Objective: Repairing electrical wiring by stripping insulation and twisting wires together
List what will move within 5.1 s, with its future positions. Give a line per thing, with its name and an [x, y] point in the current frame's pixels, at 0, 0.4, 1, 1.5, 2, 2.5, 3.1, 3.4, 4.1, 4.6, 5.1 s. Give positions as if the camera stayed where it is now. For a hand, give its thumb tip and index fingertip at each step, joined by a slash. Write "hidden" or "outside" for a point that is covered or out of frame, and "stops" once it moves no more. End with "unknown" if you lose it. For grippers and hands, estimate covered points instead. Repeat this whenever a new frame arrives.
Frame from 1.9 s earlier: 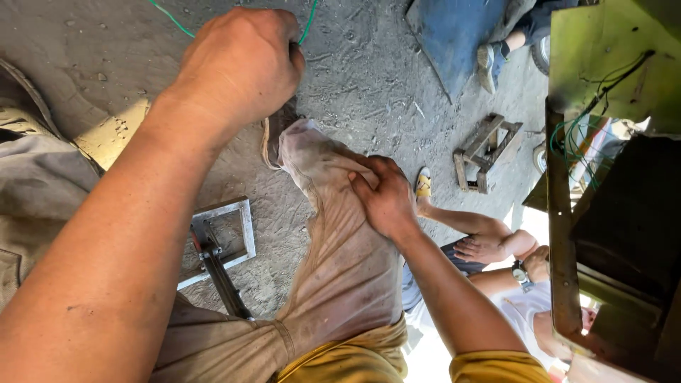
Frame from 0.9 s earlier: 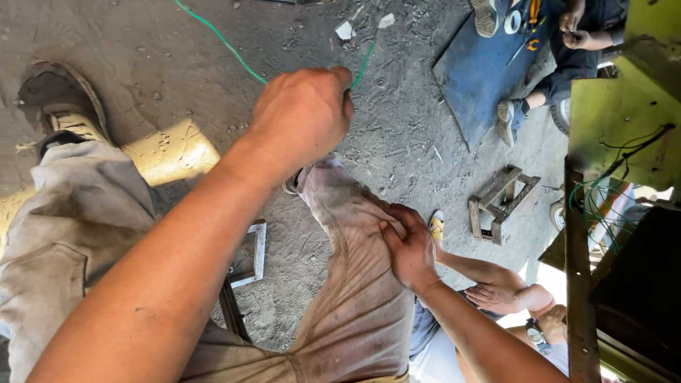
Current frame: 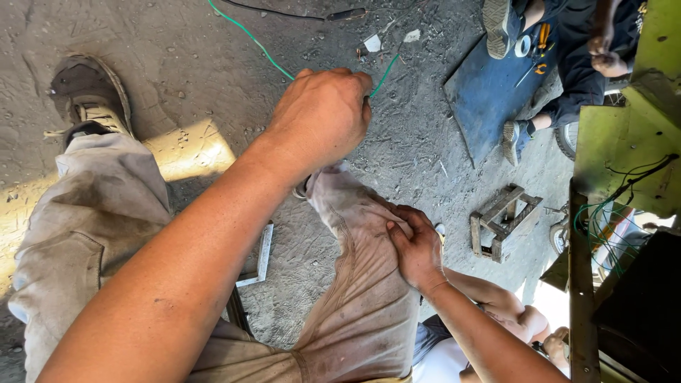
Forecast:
thin green wire: [270, 57] [271, 62] [272, 66] [249, 79] [267, 65] [269, 75] [273, 75] [271, 74] [276, 75] [280, 75] [265, 69]
grey multi-wire cable with white tags: [387, 28] [387, 28] [387, 28] outside outside outside outside outside outside stops
left hand: [361, 104]/[356, 106] [365, 108]/[358, 108] [363, 127]/[349, 130] [361, 125]/[354, 118] [376, 80]/[375, 80] [386, 84]/[382, 87] [389, 84]/[385, 89] [386, 77]/[382, 87] [392, 84]/[387, 90] [396, 84]/[393, 92] [361, 48]/[359, 57]
right hand: [391, 224]/[394, 215] [389, 225]/[391, 214] [426, 97]/[419, 99] [395, 84]/[393, 81] [386, 88]/[389, 80] [379, 106]/[383, 104] [387, 110]/[393, 104] [387, 110]/[381, 105] [384, 109]/[391, 107] [398, 104]/[397, 108] [396, 108]/[395, 105]

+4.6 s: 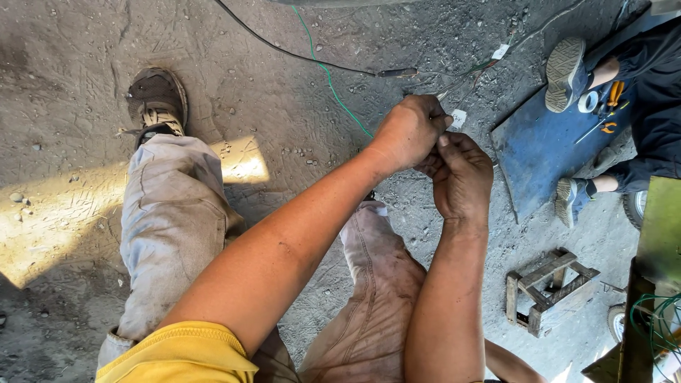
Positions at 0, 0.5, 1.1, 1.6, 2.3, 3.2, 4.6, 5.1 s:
thin green wire: [340, 103] [328, 97] [320, 101] [322, 92] [322, 86] [323, 93] [326, 101] [328, 94]
grey multi-wire cable with white tags: [492, 61] [491, 66] [493, 64] [492, 57] [482, 43] [488, 60] stops
left hand: [447, 123]/[442, 129] [418, 88]/[415, 95] [415, 127]/[416, 113] [411, 98]/[414, 101] [413, 106]/[414, 107] [426, 110]/[421, 115] [429, 98]/[435, 105] [423, 106]/[425, 111]
right hand: [445, 141]/[444, 144] [444, 144]/[443, 141] [451, 143]/[454, 143] [460, 142]/[464, 142] [457, 143]/[454, 141] [420, 153]/[427, 143] [430, 129]/[430, 131] [436, 125]/[435, 127]

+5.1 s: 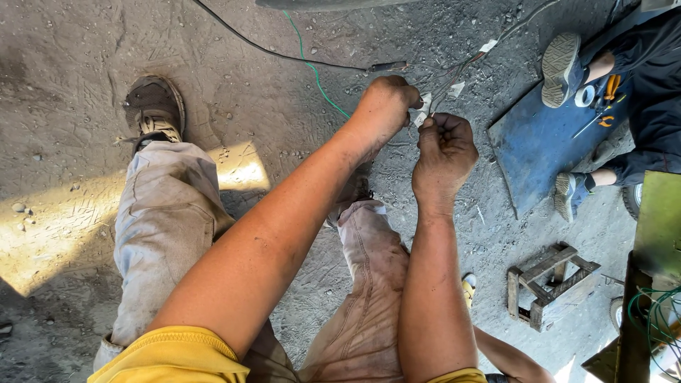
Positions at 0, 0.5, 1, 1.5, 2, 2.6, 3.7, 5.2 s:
left hand: [420, 103]/[421, 108] [426, 103]/[430, 99] [431, 108]/[434, 105] [426, 115]/[431, 109] [429, 107]/[430, 110] [425, 99]/[422, 105] [439, 114]/[431, 117] [434, 112]/[426, 116]

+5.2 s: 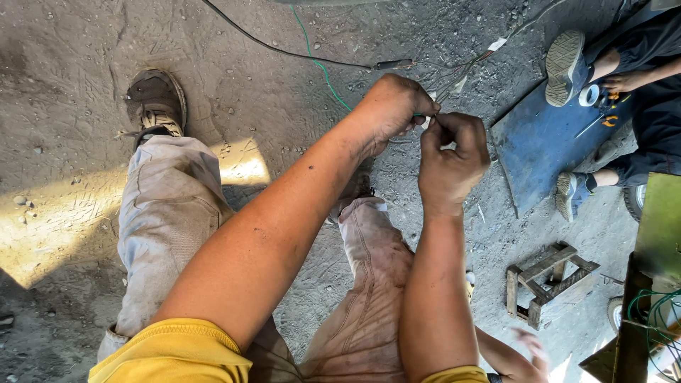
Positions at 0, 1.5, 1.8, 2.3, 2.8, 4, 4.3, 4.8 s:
thin green wire: [331, 87] [323, 90] [327, 86] [327, 86] [325, 77] [309, 76] stops
grey multi-wire cable with white tags: [490, 52] [490, 54] [494, 47] [492, 48] [493, 44] [484, 35] [481, 31] [476, 32]
left hand: [438, 109]/[430, 113] [426, 110]/[420, 112] [432, 99]/[431, 109] [433, 101]/[433, 107] [423, 86]/[409, 101] [395, 110]/[393, 113] [402, 111]/[399, 109] [397, 123]/[394, 122]
right hand: [439, 118]/[438, 120] [426, 126]/[432, 129] [460, 119]/[430, 122] [444, 116]/[432, 118] [442, 108]/[444, 114] [461, 87]/[427, 93] [422, 98]/[399, 97] [406, 106]/[396, 116]

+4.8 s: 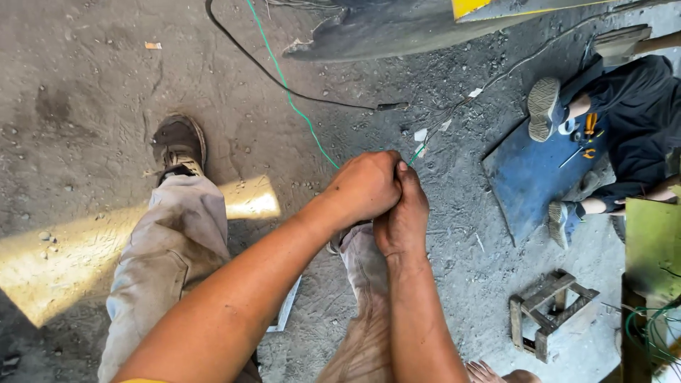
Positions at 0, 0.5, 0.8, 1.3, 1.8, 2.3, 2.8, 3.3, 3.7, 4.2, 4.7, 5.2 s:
thin green wire: [313, 132] [307, 129] [312, 122] [302, 119] [300, 117] [303, 123] [307, 128] [306, 123] [296, 116] [296, 120] [305, 121] [312, 125]
grey multi-wire cable with white tags: [467, 99] [465, 92] [468, 94] [465, 85] [462, 92] [475, 93] [479, 98] [476, 93] [470, 92] [460, 92] [457, 92] [454, 104]
left hand: [397, 178]/[394, 175] [394, 171]/[392, 162] [388, 163]/[385, 160] [390, 162]/[387, 166] [391, 160]/[387, 162] [383, 164]/[373, 166] [384, 153]/[374, 169] [385, 161]/[374, 172] [374, 170]/[368, 165] [380, 174]/[376, 159] [396, 195]/[380, 167] [405, 229]/[397, 174]
right hand: [404, 164]/[395, 172] [398, 151]/[380, 139] [397, 154]/[376, 144] [391, 151]/[371, 144] [392, 148]/[372, 140] [382, 150]/[370, 143] [382, 151]/[371, 142] [375, 151]/[366, 143] [385, 153]/[381, 139] [384, 150]/[376, 146] [431, 146]/[400, 133] [426, 155]/[413, 148]

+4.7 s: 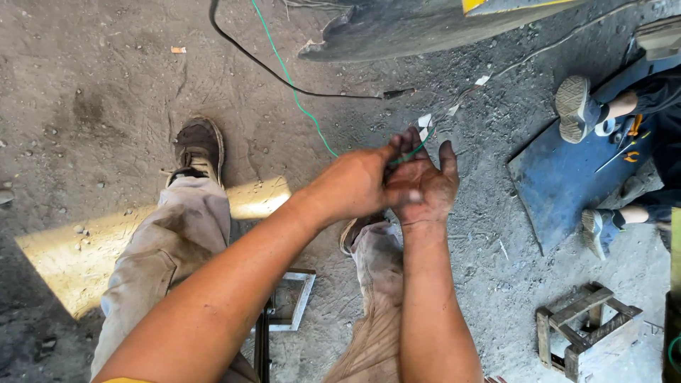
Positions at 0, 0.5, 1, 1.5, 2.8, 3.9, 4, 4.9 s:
thin green wire: [315, 120] [324, 124] [323, 127] [324, 129] [324, 130] [333, 132] stops
grey multi-wire cable with white tags: [473, 87] [473, 100] [473, 96] [472, 101] [475, 98] [472, 101] [472, 100] [479, 98]
left hand: [407, 196]/[392, 167] [417, 232]/[410, 175] [394, 191]/[399, 177] [425, 220]/[404, 177] [390, 234]/[402, 177] [421, 231]/[417, 175] [393, 239]/[411, 178] [391, 227]/[409, 178]
right hand: [448, 145]/[415, 132] [443, 155]/[429, 147] [446, 150]/[423, 144] [453, 155]/[431, 148] [440, 152]/[418, 147] [448, 158]/[433, 151] [452, 157]/[432, 148] [447, 157]/[425, 149]

